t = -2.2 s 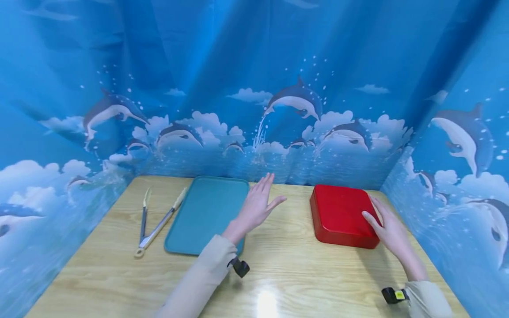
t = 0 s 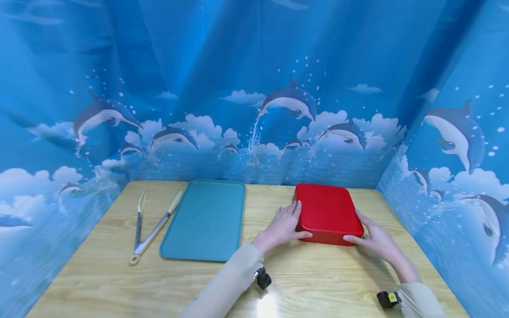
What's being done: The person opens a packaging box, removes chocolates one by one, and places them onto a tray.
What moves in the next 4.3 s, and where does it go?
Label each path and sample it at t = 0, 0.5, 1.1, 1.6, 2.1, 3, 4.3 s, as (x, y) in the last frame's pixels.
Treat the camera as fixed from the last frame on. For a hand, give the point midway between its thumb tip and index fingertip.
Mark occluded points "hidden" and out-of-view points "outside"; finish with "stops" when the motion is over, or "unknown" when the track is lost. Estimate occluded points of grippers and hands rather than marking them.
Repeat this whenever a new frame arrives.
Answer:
red square box base: (328, 223) (320, 223) (310, 224) (301, 224) (290, 224) (272, 226) (268, 231)
red square lid: (328, 208) (320, 208) (311, 208) (302, 209) (292, 208) (274, 209) (274, 210)
left hand: (306, 217) (298, 217) (289, 217) (280, 218) (269, 218) unknown
right hand: (349, 223) (341, 223) (332, 223) (323, 223) (313, 222) (296, 224) (299, 213)

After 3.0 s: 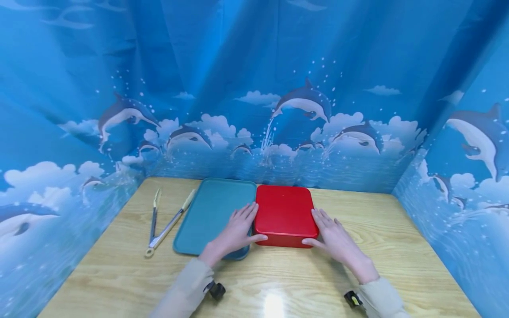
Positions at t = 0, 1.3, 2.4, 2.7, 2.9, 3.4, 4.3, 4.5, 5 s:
red square lid: (285, 210) (285, 210) (287, 206) (287, 201) (285, 198) (286, 194) (287, 189) (286, 192) (281, 209)
right hand: (307, 226) (311, 215) (316, 208) (321, 207) (320, 207) (319, 202) (321, 194) (320, 192) (313, 200)

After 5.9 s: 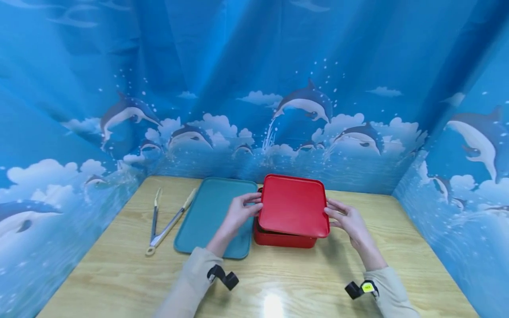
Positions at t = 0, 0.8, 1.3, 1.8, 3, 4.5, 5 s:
red square lid: (294, 206) (352, 213) (369, 226) (368, 236) (365, 241) stops
left hand: (262, 199) (320, 209) (341, 225) (340, 236) (345, 236) (213, 188) (175, 198)
right hand: (326, 204) (384, 214) (401, 228) (398, 236) (388, 226) (306, 215) (305, 218)

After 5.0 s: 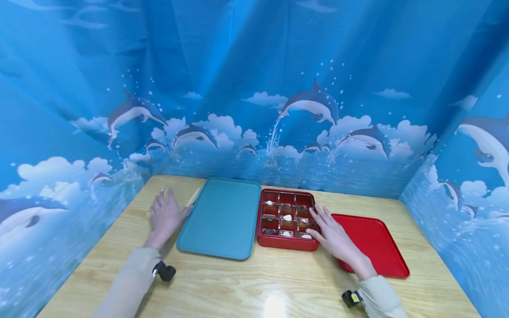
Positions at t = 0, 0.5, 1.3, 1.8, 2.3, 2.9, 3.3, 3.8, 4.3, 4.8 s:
cream-tipped metal tongs: (168, 219) (169, 216) (167, 200) (191, 193) (210, 186) (228, 184) (239, 177) (253, 170) (266, 173) (273, 175)
left hand: (178, 198) (171, 206) (169, 194) (195, 187) (222, 180) (243, 184) (253, 181) (264, 180) (269, 181) (270, 187)

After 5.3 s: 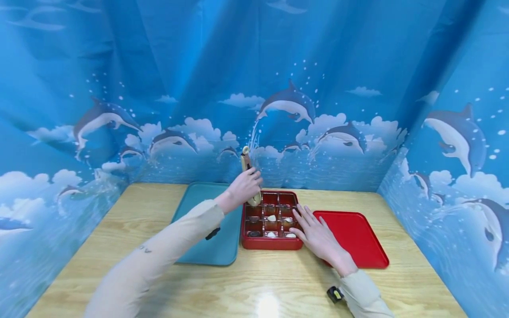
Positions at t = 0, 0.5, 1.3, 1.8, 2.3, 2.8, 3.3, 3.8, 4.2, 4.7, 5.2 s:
cream-tipped metal tongs: (251, 177) (238, 176) (200, 174) (169, 176) (173, 178) (170, 180) (182, 182) (207, 180) (233, 173) (257, 173) (267, 174)
round white chocolate: (254, 203) (256, 199) (233, 185) (202, 187) (197, 193) stops
left hand: (250, 188) (247, 184) (217, 178) (187, 180) (184, 181) (182, 182) (200, 178) (227, 180) (250, 179) (266, 182) (269, 186)

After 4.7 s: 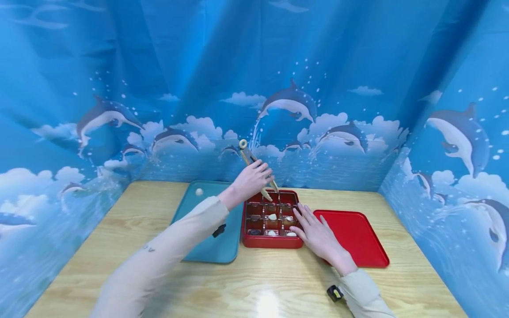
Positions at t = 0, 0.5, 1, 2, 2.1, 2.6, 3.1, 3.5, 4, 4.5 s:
cream-tipped metal tongs: (258, 171) (268, 173) (269, 175) (272, 176) (270, 175) (257, 175) (235, 180) (205, 174) (185, 175) (193, 177)
brown chocolate: (270, 205) (270, 205) (270, 205) (272, 203) (272, 201) (271, 197) (267, 192) (241, 182) (213, 187) (218, 191)
left hand: (267, 181) (270, 185) (271, 188) (273, 191) (272, 190) (265, 184) (249, 183) (223, 176) (197, 176) (203, 181)

